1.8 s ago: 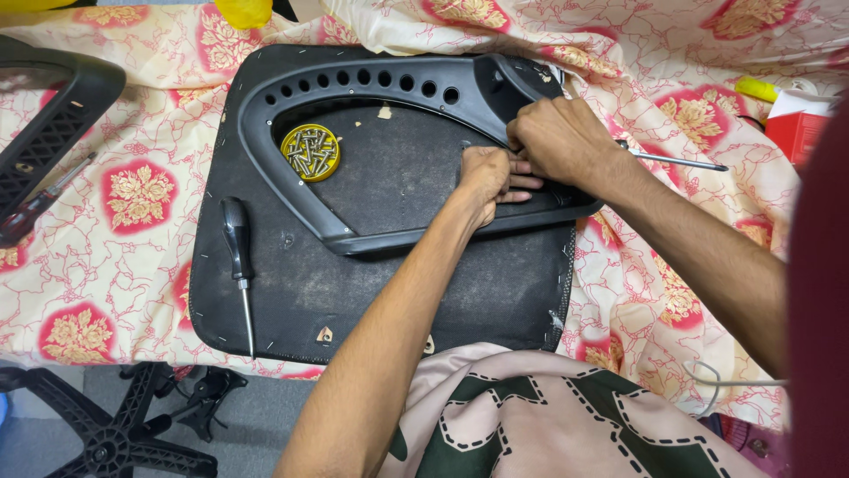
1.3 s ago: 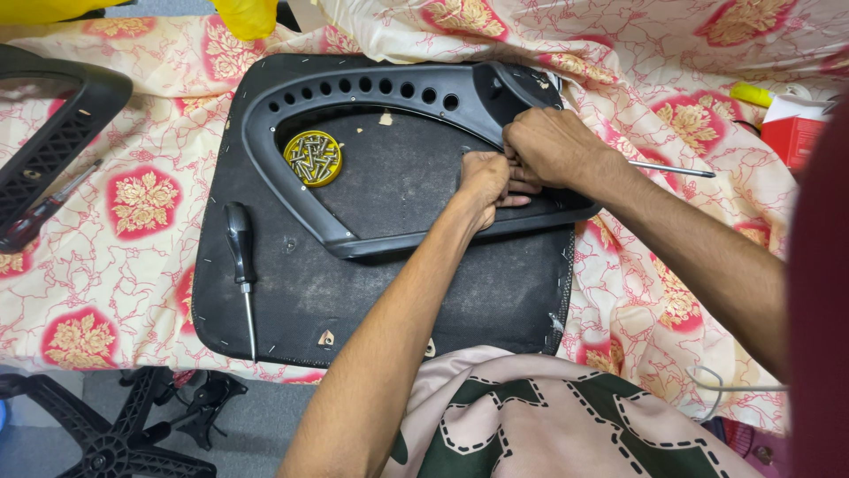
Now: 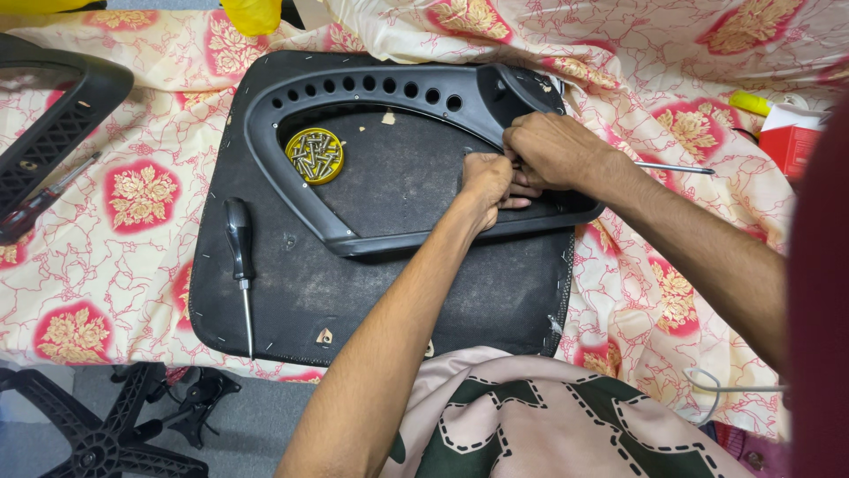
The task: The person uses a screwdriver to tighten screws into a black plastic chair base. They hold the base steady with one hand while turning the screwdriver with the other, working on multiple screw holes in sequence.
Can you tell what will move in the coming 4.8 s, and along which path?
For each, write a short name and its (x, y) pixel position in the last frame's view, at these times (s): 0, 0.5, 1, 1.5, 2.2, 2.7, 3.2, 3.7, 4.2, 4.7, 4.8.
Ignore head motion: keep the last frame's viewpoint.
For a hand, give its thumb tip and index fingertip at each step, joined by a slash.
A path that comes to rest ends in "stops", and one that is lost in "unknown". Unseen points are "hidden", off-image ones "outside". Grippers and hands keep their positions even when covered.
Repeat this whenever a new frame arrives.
black-handled screwdriver: (634, 163) (608, 110) (626, 100) (609, 114) (606, 116) (601, 105) stops
right hand: (516, 175)/(523, 158) (596, 78)/(575, 46) (638, 62)/(671, 49) (615, 86)/(643, 70) (609, 91)/(642, 64) (624, 81)/(650, 45) (630, 72)/(649, 35) (615, 85)/(639, 31) (600, 84)/(635, 35) (600, 88)/(639, 32) (612, 90)/(644, 32)

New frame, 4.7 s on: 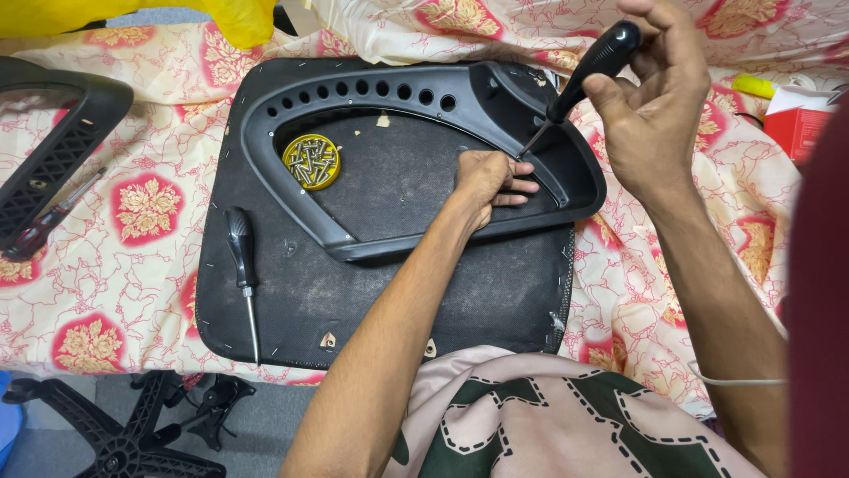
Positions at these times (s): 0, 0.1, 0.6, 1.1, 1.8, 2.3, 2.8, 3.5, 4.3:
black-handled screwdriver: (578, 88) (581, 89) (583, 89) (585, 86) (586, 87) (592, 87) (593, 94) (598, 98) (613, 98)
right hand: (584, 77)/(617, 17) (597, 78)/(623, 17) (603, 77)/(622, 13) (596, 86)/(617, 15) (598, 74)/(627, 17) (600, 65)/(630, 23) (608, 73)/(636, 35) (624, 85)/(650, 38) (653, 87)/(673, 44)

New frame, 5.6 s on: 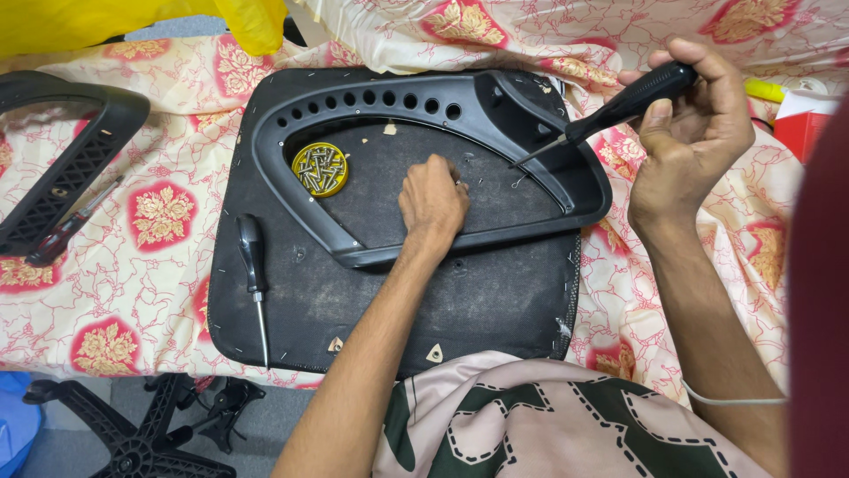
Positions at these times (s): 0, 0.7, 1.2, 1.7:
black-handled screwdriver: (604, 117) (528, 66) (512, 65) (499, 70)
left hand: (464, 187)/(455, 182) (433, 143)/(443, 134) (439, 129)/(443, 136) (436, 120)/(451, 130)
right hand: (651, 107)/(678, 49) (555, 38)/outside (524, 45)/outside (509, 47)/outside

